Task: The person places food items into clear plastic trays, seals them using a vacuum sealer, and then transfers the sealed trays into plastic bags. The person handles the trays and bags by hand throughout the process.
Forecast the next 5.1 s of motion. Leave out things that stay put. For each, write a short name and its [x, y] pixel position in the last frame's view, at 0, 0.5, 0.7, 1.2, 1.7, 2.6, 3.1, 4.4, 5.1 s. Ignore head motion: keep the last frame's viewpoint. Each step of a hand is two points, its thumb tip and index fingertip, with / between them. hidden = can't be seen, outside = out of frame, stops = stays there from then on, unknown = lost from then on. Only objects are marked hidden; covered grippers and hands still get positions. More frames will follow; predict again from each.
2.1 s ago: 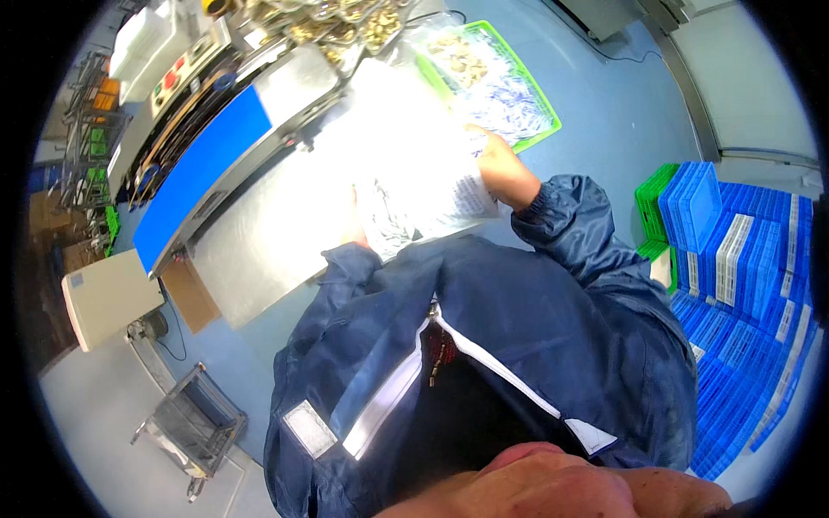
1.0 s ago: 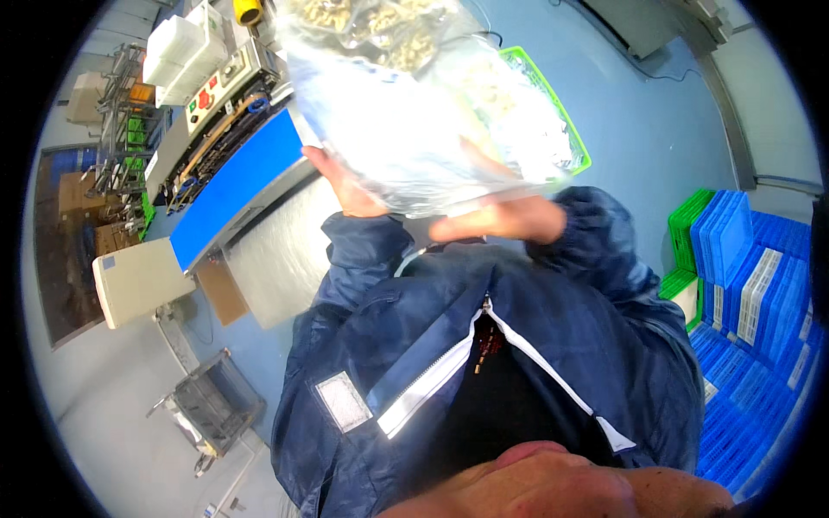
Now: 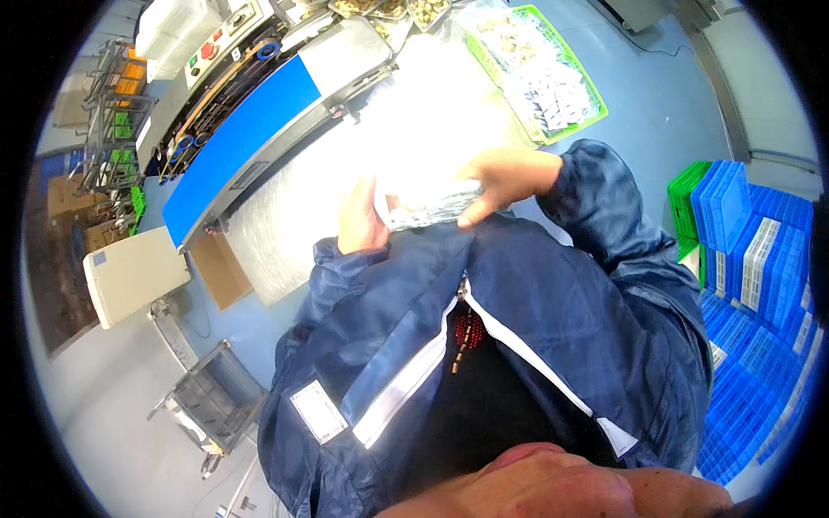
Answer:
stack of clear plastic bags: [425, 162] [443, 139] [443, 115] [449, 108] stops
clear plastic bag: hidden hidden hidden hidden [438, 112] [451, 165] [390, 154] [417, 148] [411, 153]
left hand: [369, 172]/[387, 172] [439, 170]/[434, 166] [444, 149]/[431, 142] [438, 137]/[414, 126] [406, 132]/[402, 134] [427, 159]/[434, 164] [372, 187]/[365, 188] [374, 179]/[371, 174] [376, 188]/[373, 182]
right hand: [468, 228]/[457, 188] [476, 150]/[474, 142] [456, 118]/[454, 98] [445, 101]/[428, 85] [445, 71]/[439, 56] [455, 163]/[466, 169] [470, 90]/[459, 81] [525, 85]/[520, 79] [532, 88]/[536, 80]

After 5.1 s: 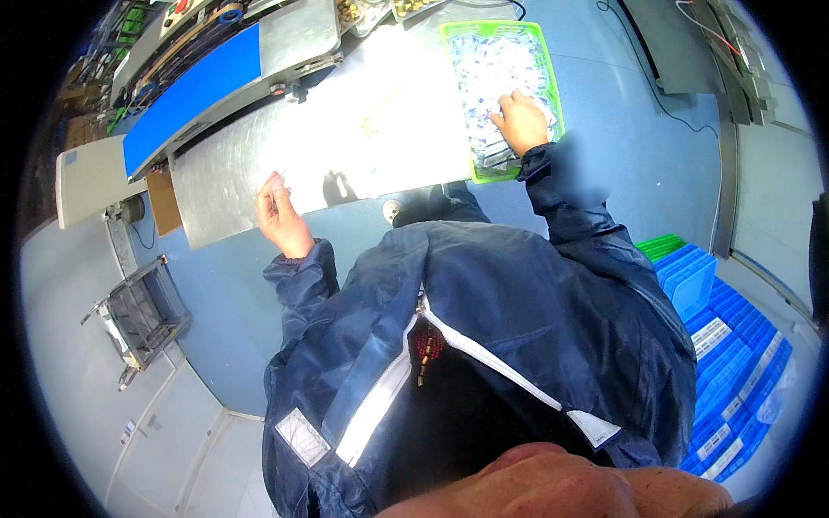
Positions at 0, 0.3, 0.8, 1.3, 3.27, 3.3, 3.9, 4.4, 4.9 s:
clear tray of dried mushrooms: [369, 126] [369, 126] hidden hidden [292, 224] [294, 224] [200, 219] [205, 209] [205, 209]
clear plastic bag: [324, 155] [318, 166] [291, 184] [319, 170] [297, 220] [298, 221] [201, 218] [204, 204] [204, 204]
small white sachet: hidden [500, 109] [500, 101] [512, 94] hidden hidden hidden hidden hidden
left hand: [278, 185]/[279, 177] [278, 192]/[280, 185] [257, 207]/[255, 194] [300, 201]/[286, 189] [283, 226]/[297, 198] [284, 228]/[297, 200] [221, 230]/[223, 223] [295, 171]/[271, 160] [334, 166]/[315, 154]
right hand: [494, 114]/[504, 106] [501, 116]/[501, 109] [504, 104]/[505, 98] [517, 98]/[509, 85] [315, 179]/[308, 167] [313, 183]/[305, 172] [319, 142]/[343, 139] [333, 131]/[342, 122] [323, 150]/[333, 128]

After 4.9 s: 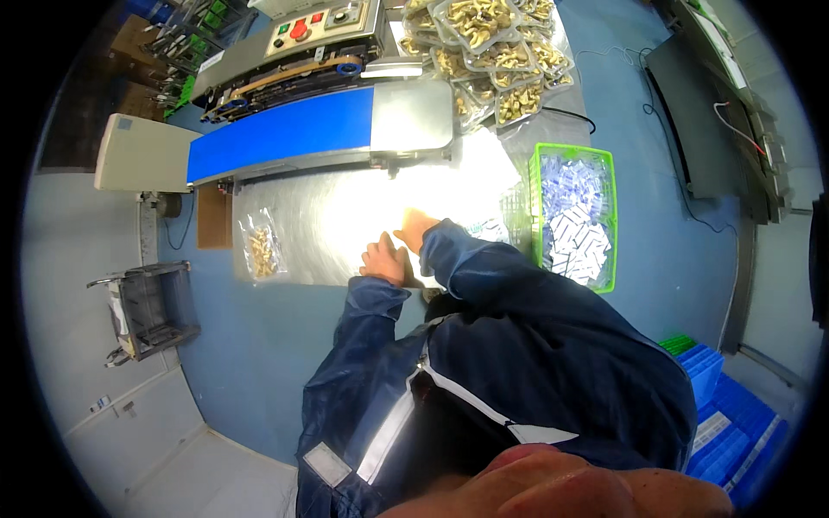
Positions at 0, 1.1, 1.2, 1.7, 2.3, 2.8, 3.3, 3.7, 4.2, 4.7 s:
clear tray of dried mushrooms: [477, 18] [477, 18] [477, 18] [468, 16] [450, 148] [433, 284] [433, 290] [433, 277] [454, 304] [448, 268]
clear plastic bag: [404, 233] [383, 266] [387, 268] [346, 247] [357, 263] [389, 266] [413, 273] [428, 274] [455, 304] [451, 270]
left hand: [403, 252]/[385, 235] [355, 268]/[358, 263] [373, 270]/[373, 265] [336, 288]/[332, 288] [348, 270]/[342, 271] [397, 287]/[386, 276] [415, 286]/[411, 282] [453, 298]/[454, 290] [413, 277]/[419, 268] [413, 254]/[419, 247]
right hand: [397, 235]/[408, 215] [384, 256]/[396, 249] [375, 276]/[383, 265] outside [523, 96]/[518, 109] [467, 263]/[468, 262] [460, 281]/[466, 281] [456, 260]/[454, 258] [506, 292]/[508, 293] [587, 245]/[587, 244]

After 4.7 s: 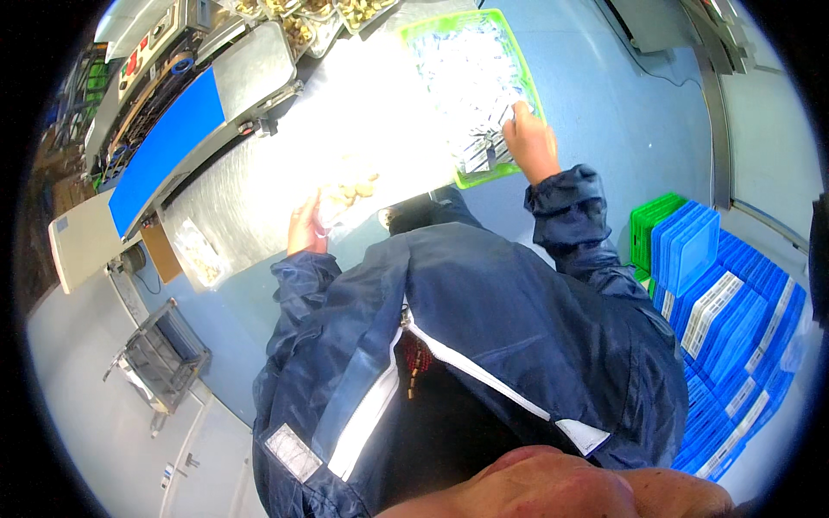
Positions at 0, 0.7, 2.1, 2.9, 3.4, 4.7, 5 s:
clear tray of dried mushrooms: [350, 194] [333, 205] [241, 224] [211, 235] stops
clear plastic bag: [356, 194] [340, 204] [244, 219] [209, 229] stops
clear plastic bag: hidden hidden hidden hidden [363, 156] [311, 179] [295, 184]
small white sachet: [509, 114] [479, 47] hidden hidden hidden hidden hidden
left hand: [313, 194]/[321, 183] [304, 201]/[318, 193] [225, 251]/[205, 254] [320, 230]/[294, 216] [374, 207]/[352, 178] [287, 184]/[306, 183] [287, 191]/[296, 186]
right hand: [509, 119]/[510, 119] [467, 53]/[474, 38] [265, 187]/[263, 181] [364, 113]/[374, 81] [370, 103]/[370, 88] [305, 186]/[323, 180] [296, 195]/[299, 182]

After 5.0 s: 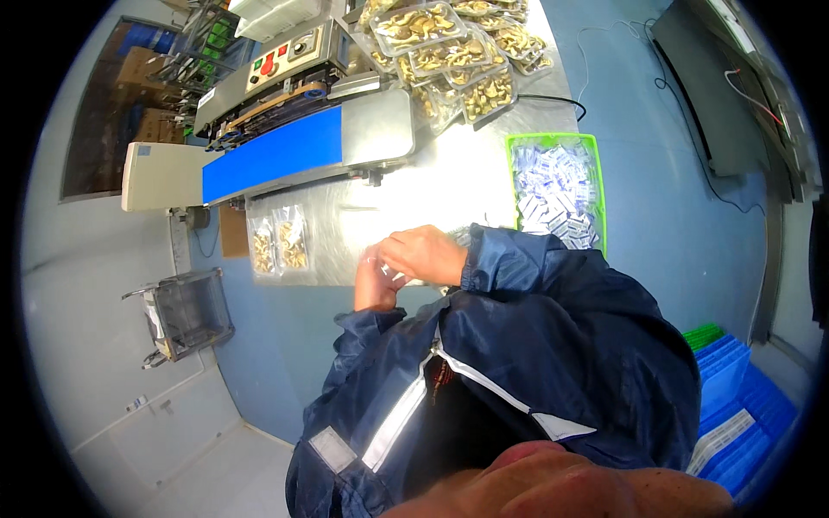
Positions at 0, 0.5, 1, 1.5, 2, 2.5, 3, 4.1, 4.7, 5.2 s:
clear tray of dried mushrooms: [417, 26] [420, 25] [404, 35] [369, 324] [401, 290] [415, 290] [411, 291] [446, 294] [429, 270] [409, 273]
clear plastic bag: [389, 246] [373, 237] [358, 262] [359, 253] [388, 252] [392, 262] [405, 269] [452, 290] [439, 269] [421, 273]
small white sachet: hidden hidden hidden hidden hidden hidden hidden hidden [565, 161] [519, 170]
left hand: [380, 247]/[387, 245] [380, 278]/[378, 262] [367, 292]/[361, 292] [355, 263]/[351, 264] [376, 271]/[370, 270] [382, 284]/[374, 280] [392, 290]/[388, 286] [411, 267]/[423, 266] [397, 251]/[413, 250] [379, 258]/[399, 253]
right hand: [389, 258]/[395, 249] [469, 14]/[477, 16] [442, 22]/[445, 29] [414, 291]/[414, 297] [442, 285]/[438, 287] [447, 286]/[445, 288] [437, 290]/[442, 291] [516, 263]/[516, 262] [554, 168]/[565, 162] [513, 185]/[516, 168]

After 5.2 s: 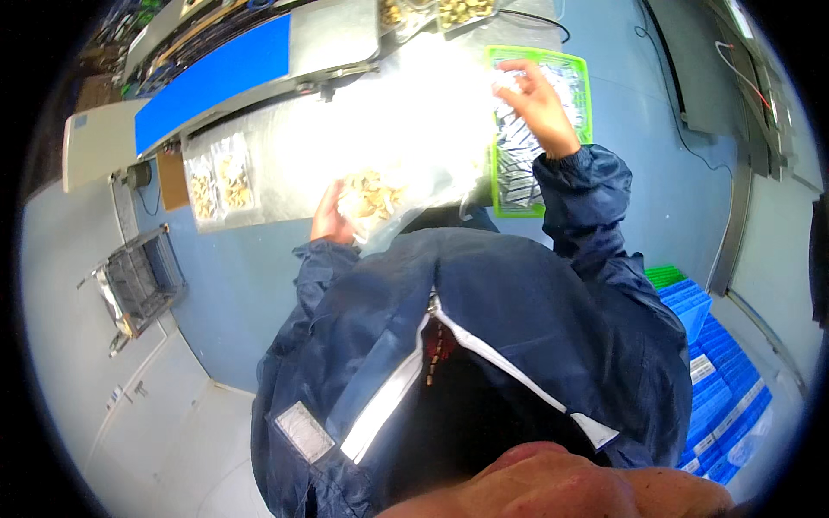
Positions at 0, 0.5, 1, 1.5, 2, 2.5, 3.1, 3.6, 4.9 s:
clear tray of dried mushrooms: [369, 197] [365, 219] [284, 180] [274, 178] stops
clear plastic bag: [382, 197] [369, 216] [282, 174] [273, 171] stops
clear tray of dried mushrooms: hidden hidden hidden hidden outside outside outside [430, 71] [368, 213]
clear plastic bag: hidden hidden hidden [430, 114] [411, 132] [406, 153] [341, 163] [334, 170] [357, 191]
left hand: [334, 181]/[357, 175] [323, 207]/[348, 194] [276, 200]/[282, 190] [305, 187]/[276, 185] [380, 146]/[365, 127] [382, 121]/[392, 119] [350, 200]/[346, 193] [336, 190]/[330, 188] [364, 206]/[359, 200]
right hand: [497, 97]/[500, 80] [395, 196]/[391, 180] [447, 67]/[470, 55] [439, 62]/[455, 56] [441, 91]/[449, 97] [419, 126]/[430, 127] outside [496, 59]/[486, 62] [395, 193]/[398, 196]

